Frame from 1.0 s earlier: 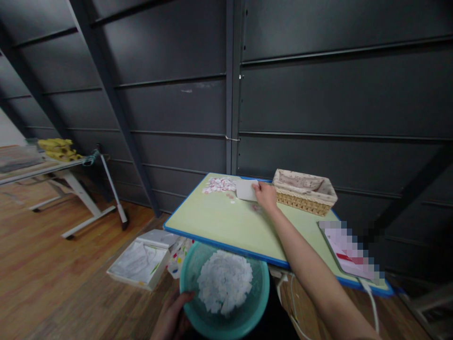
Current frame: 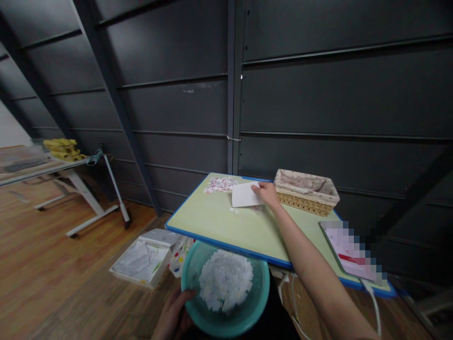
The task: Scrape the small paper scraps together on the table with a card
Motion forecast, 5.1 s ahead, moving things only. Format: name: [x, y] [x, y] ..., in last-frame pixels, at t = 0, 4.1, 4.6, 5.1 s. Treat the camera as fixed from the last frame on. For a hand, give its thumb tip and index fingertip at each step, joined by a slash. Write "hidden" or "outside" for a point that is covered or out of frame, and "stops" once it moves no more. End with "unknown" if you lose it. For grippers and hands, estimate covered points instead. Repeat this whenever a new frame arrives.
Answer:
white card: [246, 195] [250, 184] [244, 189] [245, 189]
right hand: [252, 187]/[252, 192] [255, 183]/[256, 182] [250, 187]/[250, 186] [251, 188]/[250, 186]

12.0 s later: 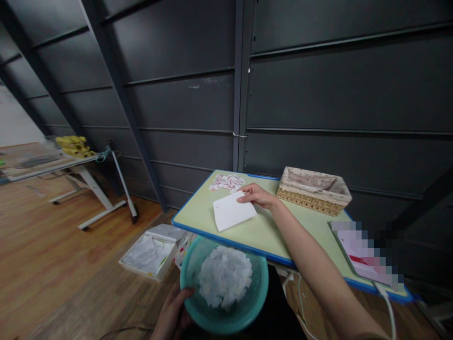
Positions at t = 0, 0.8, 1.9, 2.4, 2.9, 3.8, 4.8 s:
white card: [234, 211] [239, 208] [246, 186] [246, 187] [247, 190] [245, 190] [240, 202]
small clump of white paper scraps: hidden hidden [229, 199] [229, 199] [231, 198] [231, 200] [226, 219]
left hand: [196, 287]/[195, 283] [196, 287]/[195, 279] [195, 286]/[195, 279] [196, 287]/[195, 275] [195, 287]/[193, 271] [195, 286]/[196, 280] [195, 287]/[194, 274]
right hand: [239, 202]/[237, 199] [242, 202]/[241, 200] [253, 183]/[254, 179] [254, 183]/[254, 179] [256, 184]/[253, 182] [252, 186]/[250, 183] [244, 195]/[241, 194]

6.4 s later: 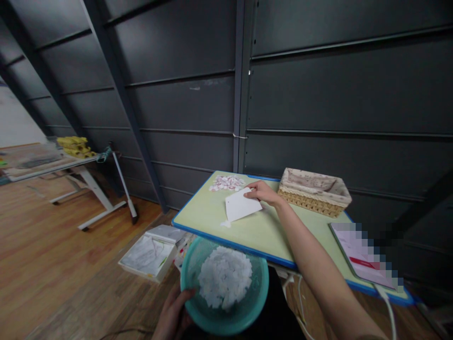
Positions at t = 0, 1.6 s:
white card: [242, 205] [249, 196]
right hand: [246, 197]/[244, 195] [253, 191]/[251, 189]

